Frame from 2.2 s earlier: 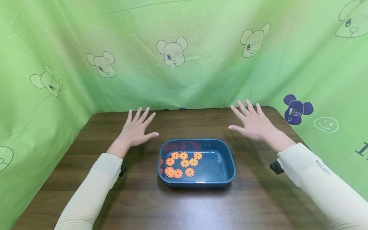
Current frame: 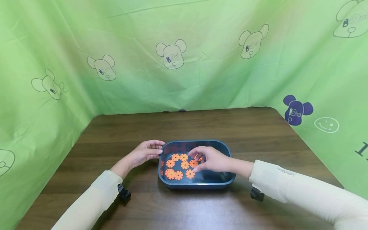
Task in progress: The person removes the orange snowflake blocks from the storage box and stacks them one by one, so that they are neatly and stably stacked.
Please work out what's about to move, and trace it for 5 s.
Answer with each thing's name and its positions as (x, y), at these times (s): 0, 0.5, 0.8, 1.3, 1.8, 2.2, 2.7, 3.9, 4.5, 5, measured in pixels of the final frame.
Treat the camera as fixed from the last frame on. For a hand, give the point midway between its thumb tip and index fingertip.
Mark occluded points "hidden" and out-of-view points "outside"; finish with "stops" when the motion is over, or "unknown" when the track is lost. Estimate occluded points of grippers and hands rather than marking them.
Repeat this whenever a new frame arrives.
orange snowflake block: (190, 174) (190, 174) (190, 174) (190, 174) (191, 174) (191, 174) (191, 174) (189, 170) (192, 164) (197, 154)
right hand: (201, 163) (201, 169) (200, 171) (199, 174) (199, 175) (200, 175) (199, 176) (199, 169) (200, 162) (206, 153)

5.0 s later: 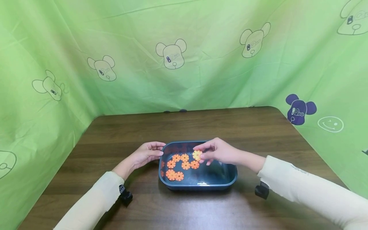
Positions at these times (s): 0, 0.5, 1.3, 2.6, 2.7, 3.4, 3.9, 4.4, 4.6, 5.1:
orange snowflake block: (198, 155) (209, 144) (230, 128) (242, 130) (242, 130) (243, 134) stops
right hand: (206, 154) (218, 144) (240, 129) (253, 130) (253, 131) (253, 135) (252, 135) (252, 136) (252, 134) (248, 130)

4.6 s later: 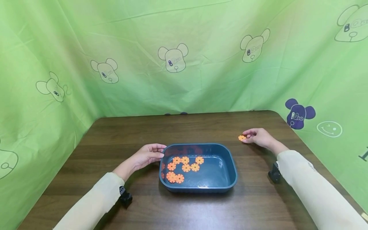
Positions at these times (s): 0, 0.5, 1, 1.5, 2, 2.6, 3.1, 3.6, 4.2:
right hand: (252, 138) (248, 133) (239, 130) (223, 137) (211, 151) (204, 164) (203, 166) stops

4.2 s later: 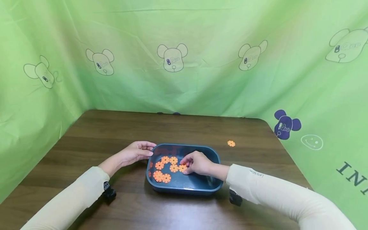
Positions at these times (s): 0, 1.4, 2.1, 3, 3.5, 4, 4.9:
orange snowflake block: (183, 168) (184, 168) (183, 167) (186, 162) (190, 155) (200, 145) (220, 136)
right hand: (191, 168) (192, 169) (191, 168) (195, 161) (200, 155) (210, 146) (230, 137)

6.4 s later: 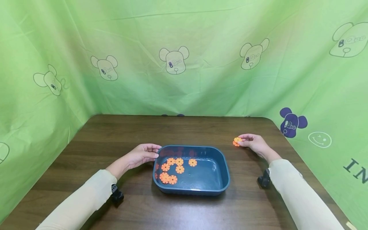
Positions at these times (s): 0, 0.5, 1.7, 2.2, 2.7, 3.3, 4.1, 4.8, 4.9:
right hand: (248, 140) (247, 142) (246, 143) (246, 140) (241, 135) (224, 136) (205, 155) (202, 163) (202, 163)

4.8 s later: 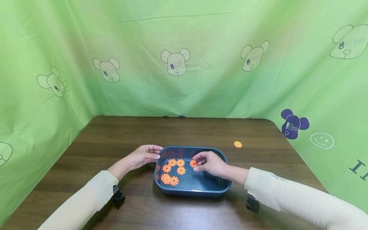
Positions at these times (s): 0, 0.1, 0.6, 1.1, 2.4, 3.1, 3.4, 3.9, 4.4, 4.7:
orange snowflake block: (194, 164) (194, 164) (194, 166) (194, 169) (193, 171) (193, 166) (193, 163) (196, 157) (203, 148) (209, 142)
right hand: (203, 164) (203, 165) (203, 167) (203, 169) (200, 172) (200, 166) (201, 162) (205, 157) (213, 149) (219, 143)

